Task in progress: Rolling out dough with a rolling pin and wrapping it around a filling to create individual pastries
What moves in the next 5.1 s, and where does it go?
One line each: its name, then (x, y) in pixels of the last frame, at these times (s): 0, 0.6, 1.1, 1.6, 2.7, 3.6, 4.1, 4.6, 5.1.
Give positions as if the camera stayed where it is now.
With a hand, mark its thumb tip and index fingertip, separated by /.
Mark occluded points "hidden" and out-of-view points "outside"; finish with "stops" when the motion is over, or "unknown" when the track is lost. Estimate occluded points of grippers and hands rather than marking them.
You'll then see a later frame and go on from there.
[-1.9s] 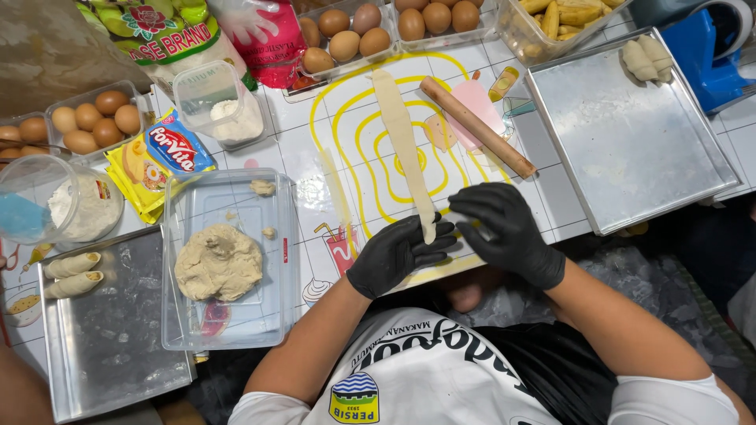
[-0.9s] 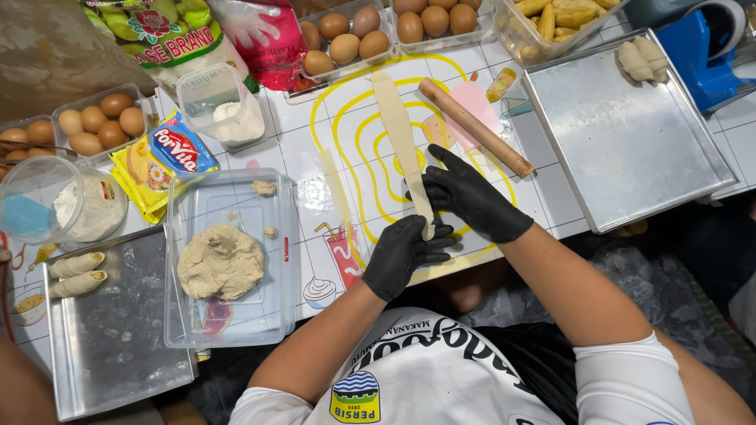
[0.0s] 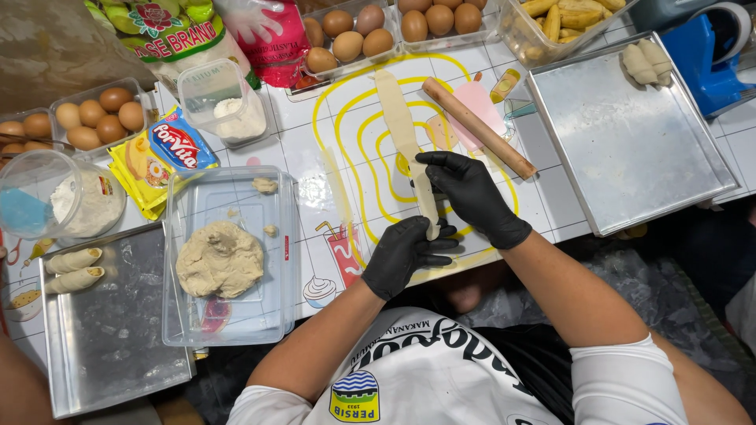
long flat dough strip: (410, 153) (407, 139) (407, 137) (403, 134) (407, 138) (407, 138) stops
left hand: (429, 221)/(447, 222) (423, 232)/(404, 211) (370, 164)/(380, 154) (374, 118)/(407, 123) (380, 127)/(407, 120) (388, 143)/(405, 127) (395, 147)/(408, 131) (400, 153)/(411, 131) (403, 153)/(413, 129)
right hand: (429, 169)/(420, 156) (434, 171)/(425, 156) (431, 175)/(423, 159) (430, 187)/(420, 167) (433, 209)/(424, 190) (430, 107)/(425, 78) (415, 106)/(401, 91) (424, 96)/(400, 94) (425, 107)/(408, 98)

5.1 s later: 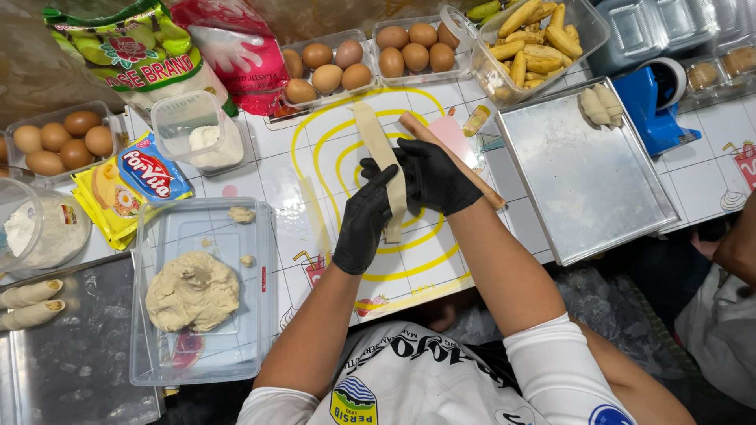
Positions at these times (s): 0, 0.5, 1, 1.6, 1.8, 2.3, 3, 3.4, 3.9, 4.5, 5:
long flat dough strip: (390, 170) (390, 169) (392, 167) (413, 155) (425, 158) (443, 198) (469, 222) (440, 183) (403, 185) (400, 197) (395, 195)
left hand: (381, 189)/(391, 165) (380, 192)/(388, 166) (384, 195)/(394, 168) (391, 211)/(400, 194) (394, 229)/(405, 215) (376, 213)/(418, 189) (492, 183)/(511, 172) (443, 73)/(466, 48) (387, 87)/(388, 73) (379, 92)/(378, 79) (374, 98)/(377, 93)
right hand: (402, 144)/(386, 133) (387, 113)/(364, 122) (389, 110)/(367, 110) (430, 102)/(412, 88) (457, 119)/(431, 93) (475, 208)/(458, 191) (465, 215)/(460, 180) (452, 272)/(424, 253) (425, 248)/(411, 245) (437, 260)/(414, 254) (432, 286)/(415, 298)

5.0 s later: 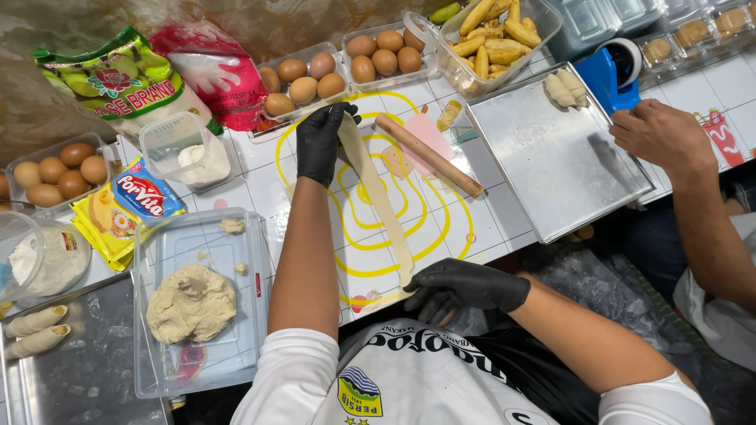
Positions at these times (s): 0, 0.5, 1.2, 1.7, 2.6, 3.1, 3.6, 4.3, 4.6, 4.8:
right hand: (418, 277)/(404, 291) (373, 151)/(374, 123) (350, 124)/(351, 115) (344, 132)/(349, 124) (347, 130)/(350, 127) (349, 122)/(350, 116) (348, 118)/(351, 114) outside (523, 27)/(527, 13) (523, 41)/(523, 23)

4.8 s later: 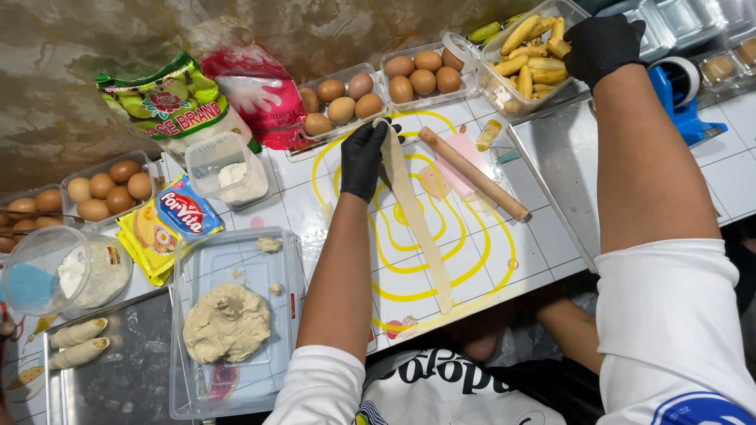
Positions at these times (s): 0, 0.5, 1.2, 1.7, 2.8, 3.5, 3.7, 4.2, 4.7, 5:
small peeled banana: (559, 47) (550, 14) (390, 131) (374, 133) (390, 129) (387, 135) (386, 137) (384, 141) (381, 136) (381, 135)
right hand: (565, 57)/(565, 38) (544, 27)/(551, 12) (387, 141)/(398, 113) (399, 131)/(405, 109) (402, 126)/(404, 118) (395, 133)/(399, 113) (393, 135)/(395, 113) (387, 143)/(389, 122) (390, 145)/(395, 113) (393, 141)/(394, 121)

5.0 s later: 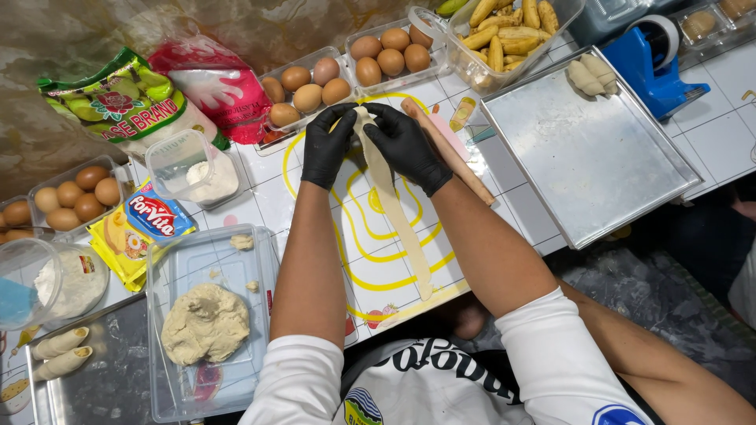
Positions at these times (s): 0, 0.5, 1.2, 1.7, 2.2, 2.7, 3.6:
small peeled banana: (350, 122) (347, 122) (347, 135) (351, 136) (349, 140) stops
left hand: (356, 111)/(355, 105) (356, 112)/(354, 113) (357, 111)/(352, 132) (359, 132)/(357, 129) (353, 130)/(353, 136) (361, 130)/(359, 139) (357, 124)/(349, 149)
right hand: (362, 127)/(362, 106) (361, 127)/(365, 110) (352, 146)/(357, 119) (356, 142)/(362, 130) (348, 149)/(352, 123) (357, 147)/(362, 126) (359, 142)/(362, 125)

